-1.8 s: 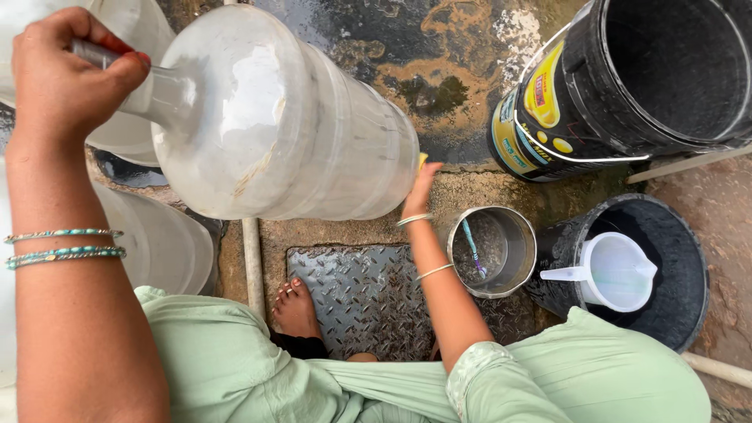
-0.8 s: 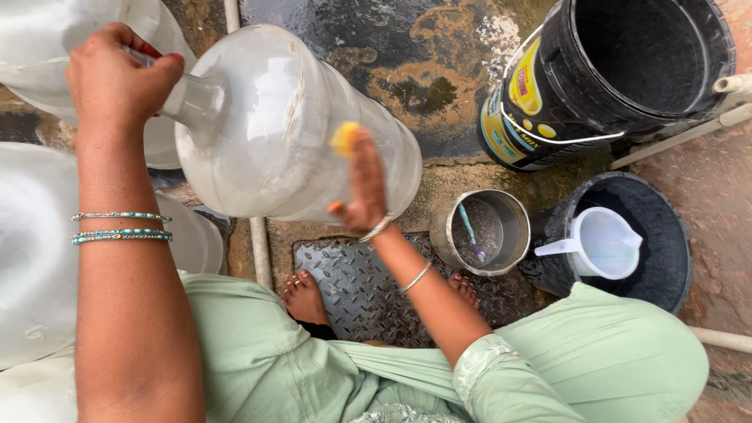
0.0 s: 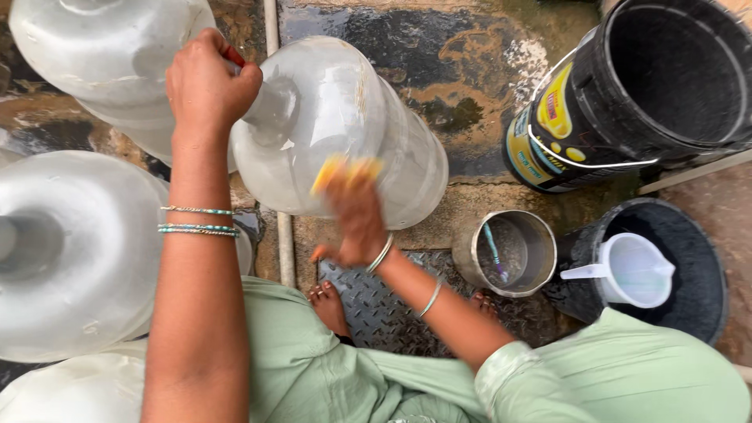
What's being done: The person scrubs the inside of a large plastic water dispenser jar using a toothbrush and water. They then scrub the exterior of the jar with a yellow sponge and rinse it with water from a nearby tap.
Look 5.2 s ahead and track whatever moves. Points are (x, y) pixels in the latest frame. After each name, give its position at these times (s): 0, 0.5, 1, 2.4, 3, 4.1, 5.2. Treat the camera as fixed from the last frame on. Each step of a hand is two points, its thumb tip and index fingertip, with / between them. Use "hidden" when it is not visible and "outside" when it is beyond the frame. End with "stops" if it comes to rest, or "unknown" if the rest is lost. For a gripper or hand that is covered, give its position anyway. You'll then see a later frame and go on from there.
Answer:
large clear plastic water jar: (338, 135) (334, 145) (349, 141) (345, 138) (335, 137) (345, 146) (347, 158)
yellow sponge: (344, 173) (367, 64) (393, 66) (452, 171) (446, 166) (456, 160) (460, 173)
left hand: (247, 70)/(232, 67) (271, 72)/(257, 69) (285, 73)/(268, 66) (251, 80)/(245, 73) (222, 93)/(213, 91) (243, 75)/(222, 67) (257, 82)/(219, 79)
right hand: (318, 239)/(327, 175) (360, 99)/(363, 64) (414, 79)/(395, 61) (453, 173)/(452, 157) (460, 175)/(441, 165) (455, 156)/(446, 151) (487, 173)/(449, 171)

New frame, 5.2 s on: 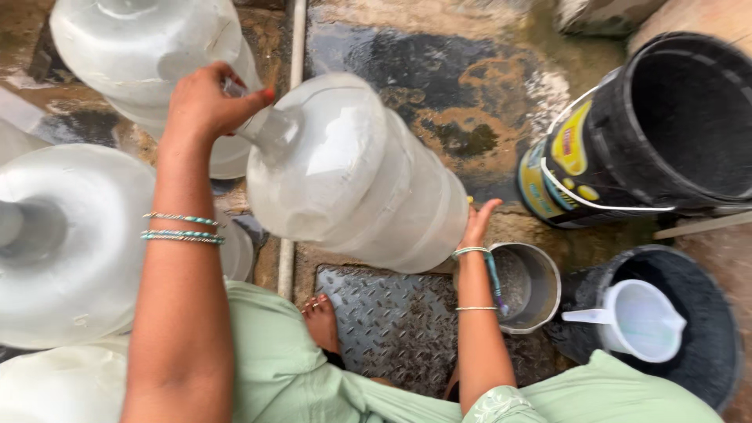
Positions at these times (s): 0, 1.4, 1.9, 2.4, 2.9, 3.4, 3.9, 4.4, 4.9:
large clear plastic water jar: (353, 176) (365, 184) (379, 183) (357, 183) (351, 179) (324, 189) (311, 200) (313, 188) (315, 182)
yellow sponge: (470, 201) (336, 216) (369, 188) (314, 216) (385, 165) (448, 215) (430, 203) (415, 163) (424, 190)
left hand: (267, 96)/(232, 90) (321, 110)/(308, 106) (345, 109)/(330, 111) (284, 91)/(279, 91) (244, 101)/(244, 99) (190, 118)/(154, 125) (385, 174)/(368, 145) (396, 169)/(389, 142) (394, 158)/(388, 142)
right hand: (497, 204)/(459, 198) (305, 293)/(324, 202) (298, 249)/(356, 171) (298, 284)/(297, 223) (363, 227)/(391, 177) (436, 213)/(433, 211) (401, 219)/(430, 204) (440, 176)/(421, 164) (473, 208)/(425, 195)

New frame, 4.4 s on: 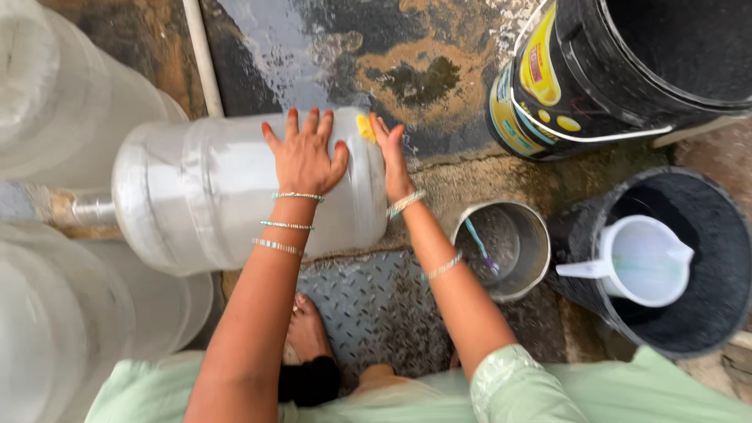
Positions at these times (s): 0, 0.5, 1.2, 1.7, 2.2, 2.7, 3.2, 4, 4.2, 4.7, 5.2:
large clear plastic water jar: (247, 190) (249, 180) (246, 184) (246, 188) (278, 200) (329, 180) (343, 181) (332, 181) (347, 176) (329, 164) (347, 180)
yellow sponge: (365, 127) (383, 157) hidden hidden (378, 141) (447, 140) (417, 141) (358, 144) (272, 191) (469, 145) (296, 158)
left hand: (340, 143)/(326, 109) (337, 129)/(327, 106) (335, 137)/(326, 111) (336, 137)/(323, 109) (368, 161)/(357, 128) (240, 168)/(201, 176) (250, 150)/(208, 144) (231, 151)/(213, 146) (239, 147)/(218, 139) (220, 163)/(210, 166) (239, 163)/(218, 151)
right hand: (395, 139)/(375, 123) (442, 169)/(387, 160) (406, 179)/(371, 177) (392, 181)/(371, 181) (374, 151)/(383, 121) (421, 135)/(442, 126) (422, 93)/(455, 103) (325, 172)/(351, 133) (263, 235)/(267, 184) (450, 138)/(465, 146) (295, 196)/(296, 178)

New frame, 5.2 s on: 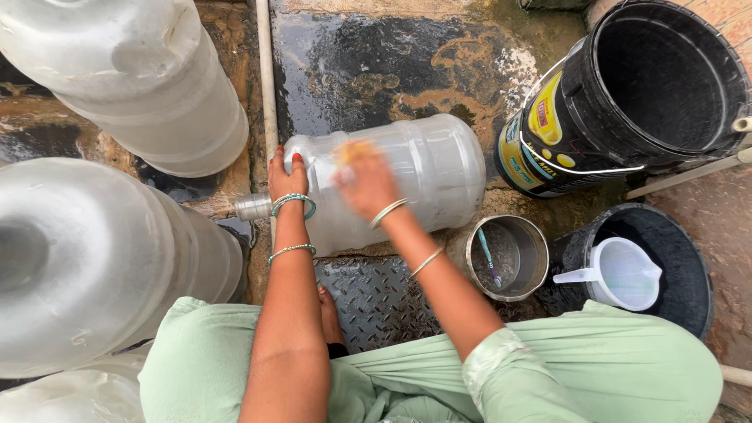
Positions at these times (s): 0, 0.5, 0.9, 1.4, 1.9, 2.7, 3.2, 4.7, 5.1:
yellow sponge: (354, 152) (424, 140) (448, 168) (487, 160) (341, 177) (488, 164) (481, 145) (334, 164) (430, 169)
left hand: (297, 157)/(279, 147) (298, 152)/(285, 139) (291, 144)/(283, 136) (307, 155)/(278, 146) (306, 147)/(282, 141) (292, 147)/(282, 145) (308, 149)/(283, 141) (318, 144)/(284, 138) (318, 142)/(283, 136)
right hand: (348, 182)/(349, 169) (390, 159)/(418, 132) (416, 193)/(444, 164) (460, 162)/(484, 169) (335, 210)/(350, 169) (451, 178)/(477, 164) (457, 146)/(486, 151) (326, 210)/(333, 173) (400, 197)/(430, 168)

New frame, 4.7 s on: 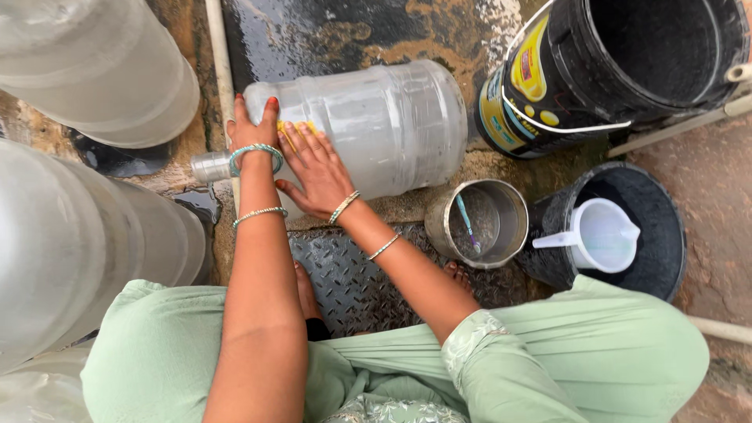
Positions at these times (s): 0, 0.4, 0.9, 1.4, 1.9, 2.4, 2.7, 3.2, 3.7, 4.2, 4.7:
large clear plastic water jar: (353, 135) (347, 134) (341, 121) (346, 136) (341, 128) (341, 128) (343, 118) (339, 114) (339, 110) (340, 120) (336, 121)
yellow sponge: (296, 127) (403, 131) (458, 111) (455, 91) (315, 112) (361, 86) (388, 71) (392, 64) (457, 161) (463, 212) (463, 212)
left hand: (275, 103)/(235, 96) (275, 101)/(235, 95) (234, 132)/(232, 133) (260, 92)/(224, 93) (256, 92)/(226, 90) (267, 108)/(222, 102) (276, 91)/(232, 75) (273, 85)/(263, 70) (265, 78)/(259, 68) (256, 75)/(248, 75) (238, 69)/(224, 75)
right hand: (287, 180)/(293, 137) (370, 163)/(403, 131) (418, 149)/(461, 111) (428, 107)/(465, 85) (326, 152)/(335, 122) (441, 94)/(455, 116) (371, 105)/(394, 80) (373, 92)/(392, 62) (456, 164)/(460, 155) (383, 209)/(419, 203) (345, 192)/(372, 174)

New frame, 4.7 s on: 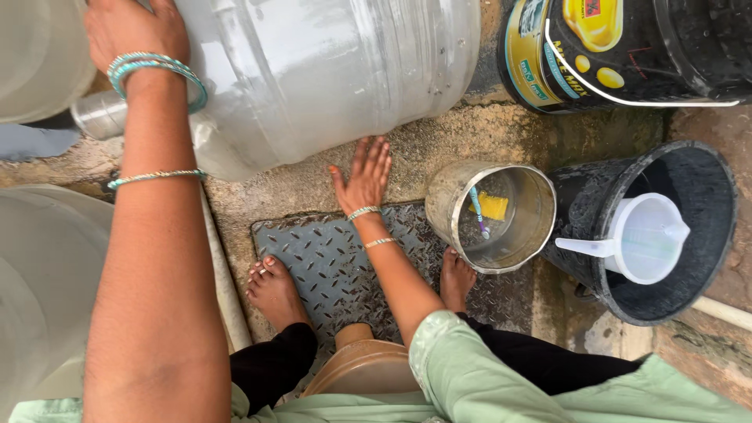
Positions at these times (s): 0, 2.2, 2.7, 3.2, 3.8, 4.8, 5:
large clear plastic water jar: (317, 73) hidden hidden (318, 87) (318, 87) (330, 0) hidden
right hand: (334, 166)/(368, 139) (498, 188)/(502, 182) (342, 200)/(358, 165) (393, 202)/(395, 182) (455, 174)/(463, 177) outside outside

